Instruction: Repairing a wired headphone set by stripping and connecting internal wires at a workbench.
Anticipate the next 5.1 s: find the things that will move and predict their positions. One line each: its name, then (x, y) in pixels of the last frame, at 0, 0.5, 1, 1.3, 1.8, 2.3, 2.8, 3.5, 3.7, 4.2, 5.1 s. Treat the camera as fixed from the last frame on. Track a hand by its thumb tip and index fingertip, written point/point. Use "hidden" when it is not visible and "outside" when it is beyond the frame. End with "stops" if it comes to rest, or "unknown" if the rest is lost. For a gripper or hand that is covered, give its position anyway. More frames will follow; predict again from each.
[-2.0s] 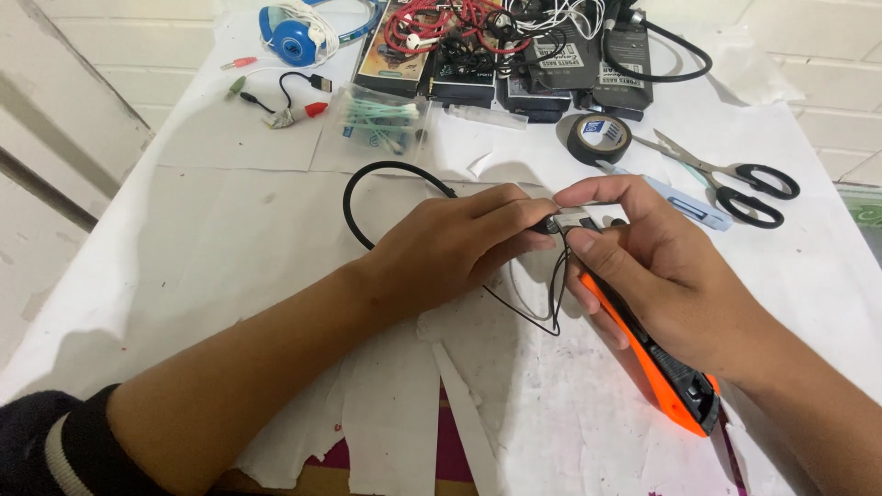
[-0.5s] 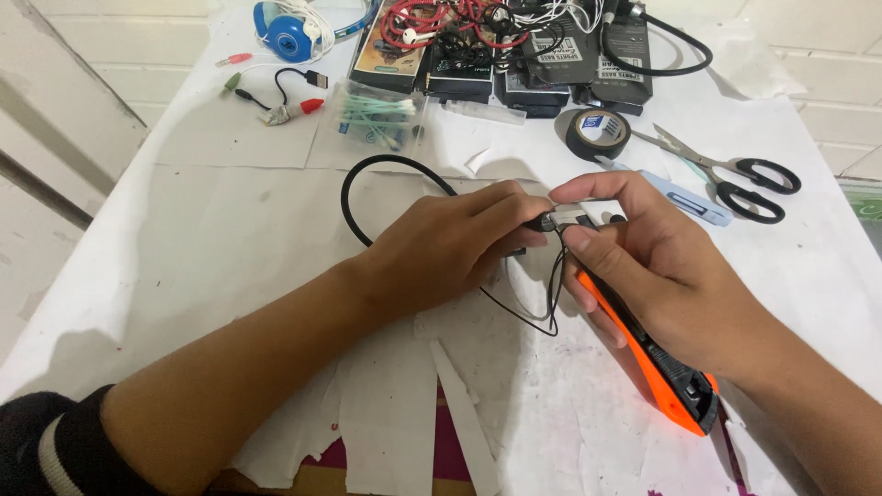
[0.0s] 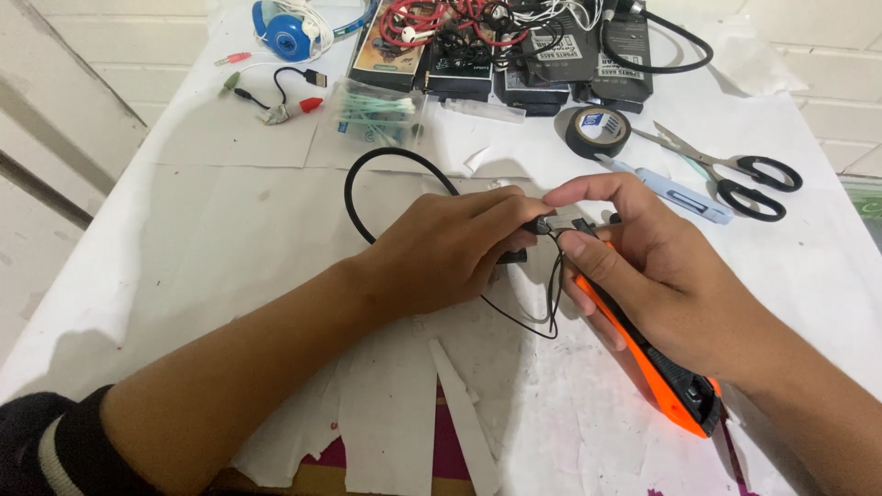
orange and black utility knife: (648, 351) (653, 352) (670, 355) (680, 362) (676, 370) (670, 369) (669, 369) (674, 334) (663, 335) (680, 337) (657, 316)
black neckband earphones: (536, 225) (538, 227) (547, 237) (547, 238) (546, 238) (546, 235) (544, 232) (540, 228) (539, 230) stops
left hand: (527, 240)/(546, 216) (527, 237)/(551, 213) (534, 248)/(546, 231) (533, 247)/(547, 234) (530, 248)/(544, 233) stops
right hand: (572, 238)/(542, 208) (574, 237)/(547, 206) (576, 235)/(549, 226) (570, 230)/(583, 258) (568, 237)/(612, 315) (568, 235)/(609, 308) (570, 237)/(610, 312) (576, 230)/(580, 246) (569, 236)/(571, 263) (567, 243)/(601, 237) (567, 234)/(631, 202)

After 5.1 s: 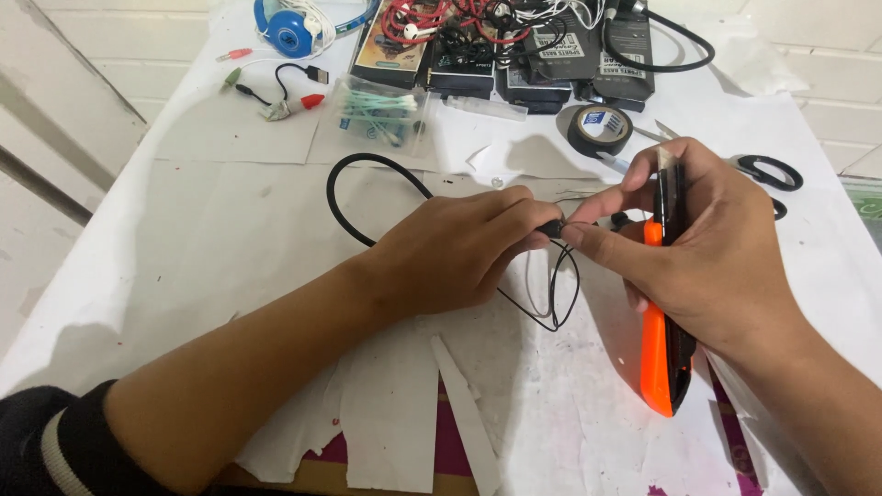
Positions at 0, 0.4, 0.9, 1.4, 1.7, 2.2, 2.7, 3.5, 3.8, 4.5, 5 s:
orange and black utility knife: (664, 310) (661, 311) (658, 313) (652, 299) (652, 299) (653, 296) (654, 295) (655, 296) (656, 296) (658, 296) (688, 285)
right hand: (574, 227)/(640, 196) (578, 228)/(637, 196) (587, 230)/(629, 198) (584, 223)/(643, 195) (587, 225)/(640, 199) (593, 232)/(644, 198) (591, 232)/(643, 195) (583, 228)/(644, 192) (584, 230)/(644, 191) (587, 231)/(644, 191) (604, 205)/(671, 169)

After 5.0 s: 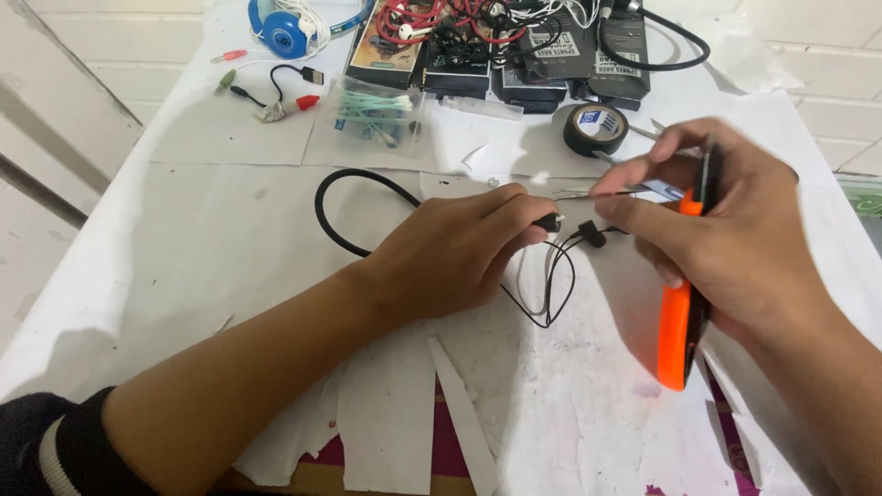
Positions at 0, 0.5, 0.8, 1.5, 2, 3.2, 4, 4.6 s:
orange and black utility knife: (685, 285) (725, 228) (762, 229) (646, 266) (626, 265) (656, 229) (734, 198) (743, 206)
left hand: (534, 236)/(547, 214) (526, 224)/(545, 217) (520, 221)/(543, 220) (521, 222)/(542, 222) (525, 220)/(538, 234) (524, 220)/(550, 231) stops
right hand: (601, 206)/(666, 171) (610, 187)/(677, 153) (654, 159)/(753, 112) (558, 223)/(590, 180) (556, 220)/(588, 190) (584, 218)/(619, 174) (670, 181)/(683, 119) (644, 180)/(678, 113)

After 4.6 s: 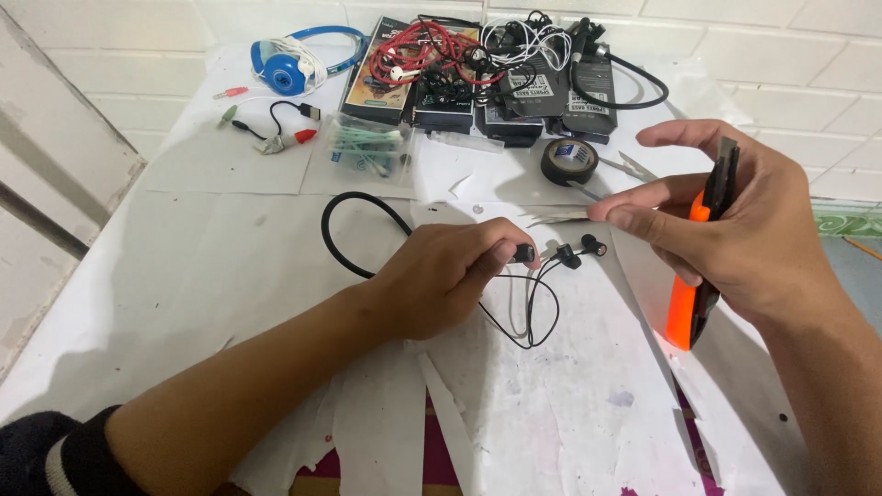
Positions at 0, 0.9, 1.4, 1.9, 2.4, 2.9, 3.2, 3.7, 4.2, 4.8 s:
orange and black utility knife: (701, 234) (696, 229) (584, 221) (544, 233) (538, 247) (512, 256) (539, 289) stops
black neckband earphones: (522, 254) (500, 241) (442, 235) (442, 237) (444, 227) (459, 243) (473, 269) stops
left hand: (509, 247)/(532, 258) (493, 244)/(503, 244) (453, 245)/(451, 226) (448, 240)/(444, 243) (449, 229)/(446, 236) (465, 254)/(466, 257) (481, 278)/(481, 284) (484, 292)/(480, 272) stops
right hand: (615, 210)/(642, 151) (669, 134)/(707, 133) (607, 134)/(585, 157) (556, 158)/(519, 181) (509, 165)/(484, 190) (490, 269)/(487, 214) (518, 297)/(513, 247) (513, 296)/(509, 247) (512, 294)/(507, 246) (512, 288)/(502, 243)

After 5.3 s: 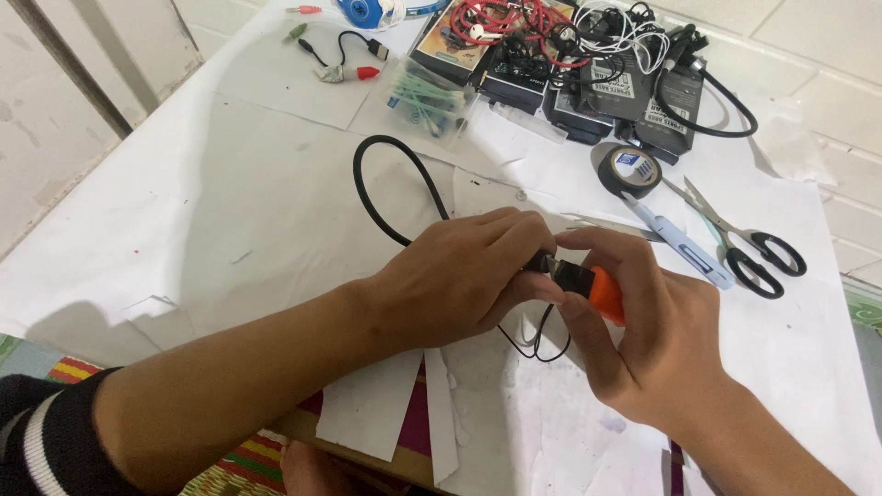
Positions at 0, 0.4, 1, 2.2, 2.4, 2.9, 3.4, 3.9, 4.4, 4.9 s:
orange and black utility knife: (602, 292) (604, 294) (602, 293) (604, 292) (604, 292) (601, 291) (601, 287) (623, 270) (607, 289) (604, 291)
black neckband earphones: (540, 260) (538, 261) (538, 263) (541, 263) (539, 263) (539, 263) (544, 256) (538, 237) (538, 245) (540, 250)
left hand: (559, 288)/(535, 266) (557, 290)/(535, 258) (557, 294)/(530, 266) (557, 290)/(532, 269) (559, 292)/(532, 265) (556, 291)/(527, 265) (558, 277)/(551, 256) (557, 259)/(540, 246) (557, 269)/(543, 248) (555, 273)/(544, 252)
right hand: (572, 289)/(575, 243) (569, 295)/(574, 242) (572, 292)/(571, 244) (570, 287)/(575, 243) (568, 289)/(575, 243) (569, 288)/(574, 243) (575, 282)/(577, 233) (591, 257)/(607, 216) (573, 280)/(581, 237) (568, 283)/(575, 240)

